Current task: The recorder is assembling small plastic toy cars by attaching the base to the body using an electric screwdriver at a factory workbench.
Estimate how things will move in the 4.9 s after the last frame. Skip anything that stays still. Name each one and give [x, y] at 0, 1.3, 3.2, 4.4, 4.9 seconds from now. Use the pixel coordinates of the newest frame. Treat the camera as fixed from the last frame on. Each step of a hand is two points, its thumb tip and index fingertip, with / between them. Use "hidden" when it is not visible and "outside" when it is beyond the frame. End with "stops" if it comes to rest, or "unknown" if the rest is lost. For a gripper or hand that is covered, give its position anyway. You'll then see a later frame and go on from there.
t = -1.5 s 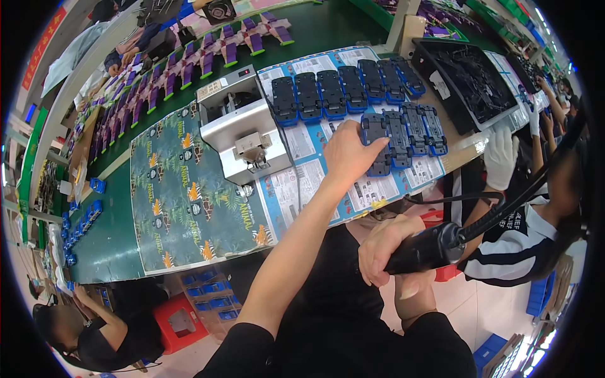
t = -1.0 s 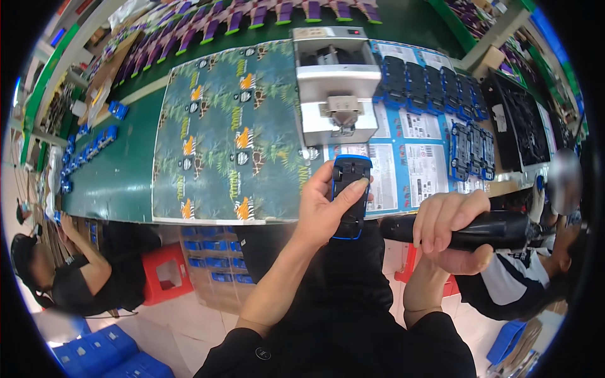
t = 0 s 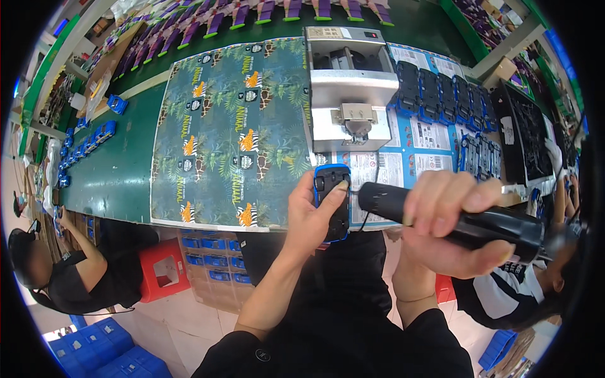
black electric screwdriver: [454, 219] [453, 171] [402, 83] [362, 224] [420, 240]
blue toy car with black base: [332, 202] [234, 249] [233, 225] [184, 228] [243, 243]
left hand: [344, 190]/[341, 176] [338, 179]/[338, 168] [308, 180]/[293, 148] [314, 176]/[304, 153] [265, 161]/[305, 150]
right hand: [504, 274]/[472, 199] [475, 160]/[439, 129] [357, 59]/[371, 79] [360, 274]/[353, 212] [450, 271]/[408, 211]

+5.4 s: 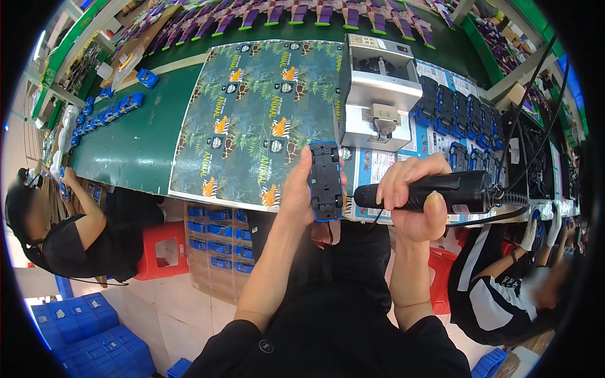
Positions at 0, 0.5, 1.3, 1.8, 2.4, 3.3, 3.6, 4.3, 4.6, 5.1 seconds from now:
black electric screwdriver: [427, 193] [425, 194] [410, 183] [483, 245] [505, 240] [435, 102] [433, 161] [426, 165] [423, 161] [393, 165]
blue toy car with black base: [325, 180] [294, 163] [93, 144] [110, 119] hidden hidden hidden hidden hidden hidden
blue toy car with black base: hidden hidden hidden [458, 168] [419, 190] [331, 182] [333, 185] [336, 185] [337, 186] [339, 182]
left hand: [300, 150]/[335, 148] [292, 140]/[330, 138] [208, 163]/[183, 133] [425, 198]/[426, 177] [422, 187]/[411, 162] [341, 171]/[340, 157] [347, 173]/[346, 163] [349, 176]/[348, 164] [351, 178]/[352, 165] [359, 176]/[357, 167]
right hand: [432, 202]/[414, 173] [434, 202]/[419, 177] [445, 172]/[422, 164] [505, 270]/[484, 238] [528, 263]/[511, 234] [417, 78]/[417, 91] [470, 167]/[435, 130] [468, 190]/[419, 143] [459, 194]/[414, 142] [445, 177]/[420, 153]

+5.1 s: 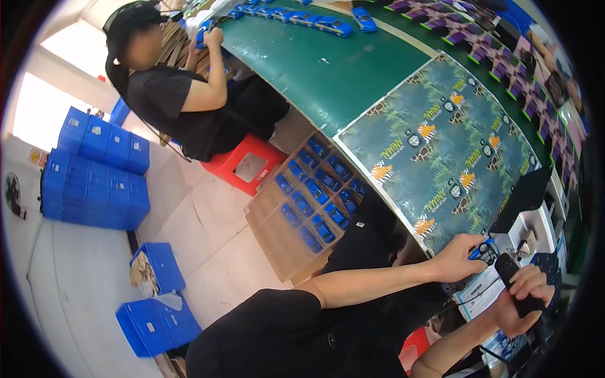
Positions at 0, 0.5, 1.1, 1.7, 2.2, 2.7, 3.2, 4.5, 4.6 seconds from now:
black electric screwdriver: [518, 285] [545, 295] hidden [558, 269] [518, 313] [512, 306] [511, 309] [499, 355] [498, 362]
blue toy car with black base: [475, 261] [467, 229] [503, 245] [508, 246] [503, 250] [510, 244] [521, 255] [259, 13] [259, 13]
left hand: [482, 265]/[485, 257] [484, 221]/[486, 204] [473, 242]/[479, 217] [473, 239]/[477, 216] [474, 244]/[478, 219] [475, 243]/[481, 222] [481, 226]/[481, 220] [469, 277]/[483, 265] [473, 288]/[487, 277]

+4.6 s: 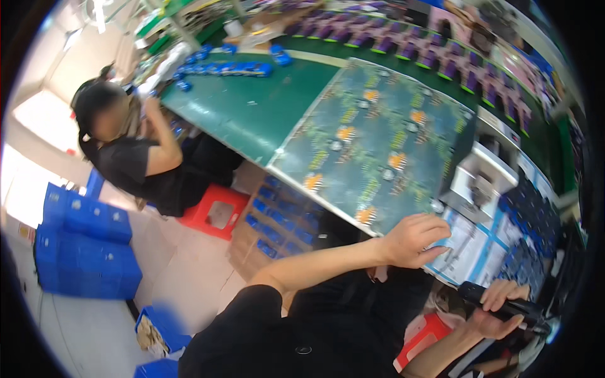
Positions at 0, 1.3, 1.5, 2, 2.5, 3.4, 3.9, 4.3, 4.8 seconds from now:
black electric screwdriver: [501, 302] [521, 247] [532, 212] [515, 172] [494, 224] [489, 225] [530, 208] [517, 171] [481, 236]
blue toy car with black base: hidden [397, 212] [405, 218] [403, 216] [408, 221] [409, 227] [397, 203] stops
left hand: [434, 248]/[442, 232] [409, 195]/[411, 196] [418, 207]/[417, 201] [414, 201]/[415, 197] [421, 208]/[421, 199] [425, 222]/[424, 206] [407, 200]/[402, 180] [403, 201]/[400, 181] [410, 203]/[405, 177]
right hand: [517, 310]/[507, 289] [546, 255]/[532, 235] [542, 205]/[531, 189] [507, 146]/[505, 157] [523, 233]/[501, 205] [480, 225]/[474, 204] [532, 190]/[524, 181] [504, 145]/[502, 158] [496, 245]/[473, 221]

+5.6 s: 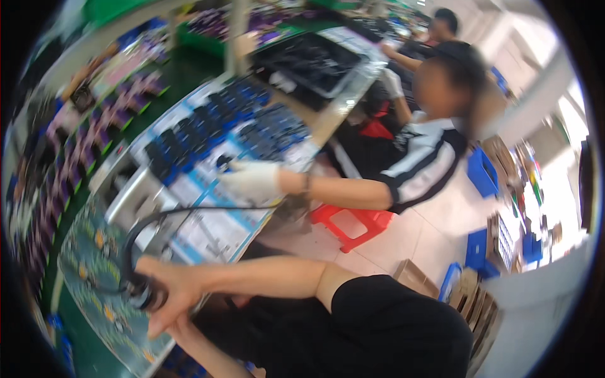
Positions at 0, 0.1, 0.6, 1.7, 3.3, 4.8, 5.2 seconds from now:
black electric screwdriver: [144, 291] [137, 297] [172, 229] [204, 226] [137, 311] [159, 312] [183, 249]
blue toy car with black base: [165, 264] [162, 265] [148, 270] [175, 310] [197, 294] [209, 254] [152, 250]
left hand: [149, 286]/[150, 273] [138, 293]/[141, 282] [151, 273]/[151, 265] [158, 336]/[135, 328] [151, 323]/[149, 312] [185, 297]/[176, 291] [167, 290]/[132, 273]
right hand: [159, 336]/[135, 300] [151, 342]/[144, 310] [147, 273]/[164, 264] [188, 240]/[186, 229] [156, 326]/[112, 293] [203, 319]/[159, 305] [215, 225]/[180, 225]

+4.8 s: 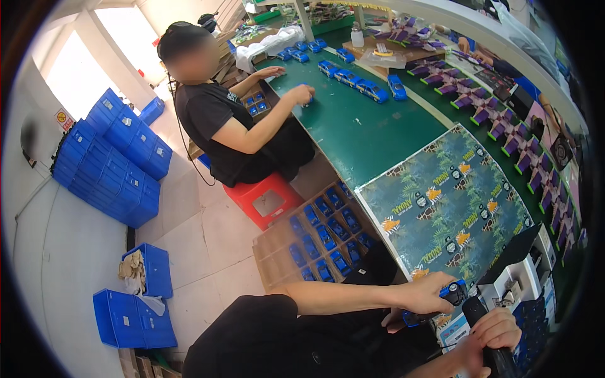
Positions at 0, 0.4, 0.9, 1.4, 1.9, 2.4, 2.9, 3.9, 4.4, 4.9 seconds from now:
black electric screwdriver: [490, 338] [502, 354] [498, 345] [498, 348] [490, 374] hidden hidden [544, 306] [507, 344] [503, 342]
blue toy car with black base: [437, 301] [452, 238] [425, 184] [365, 100] [365, 100] hidden hidden hidden hidden hidden
blue toy car with black base: hidden hidden hidden hidden hidden [490, 351] [462, 333] [444, 322] [448, 325] [446, 327]
left hand: [449, 310]/[453, 299] [446, 277]/[470, 248] unknown

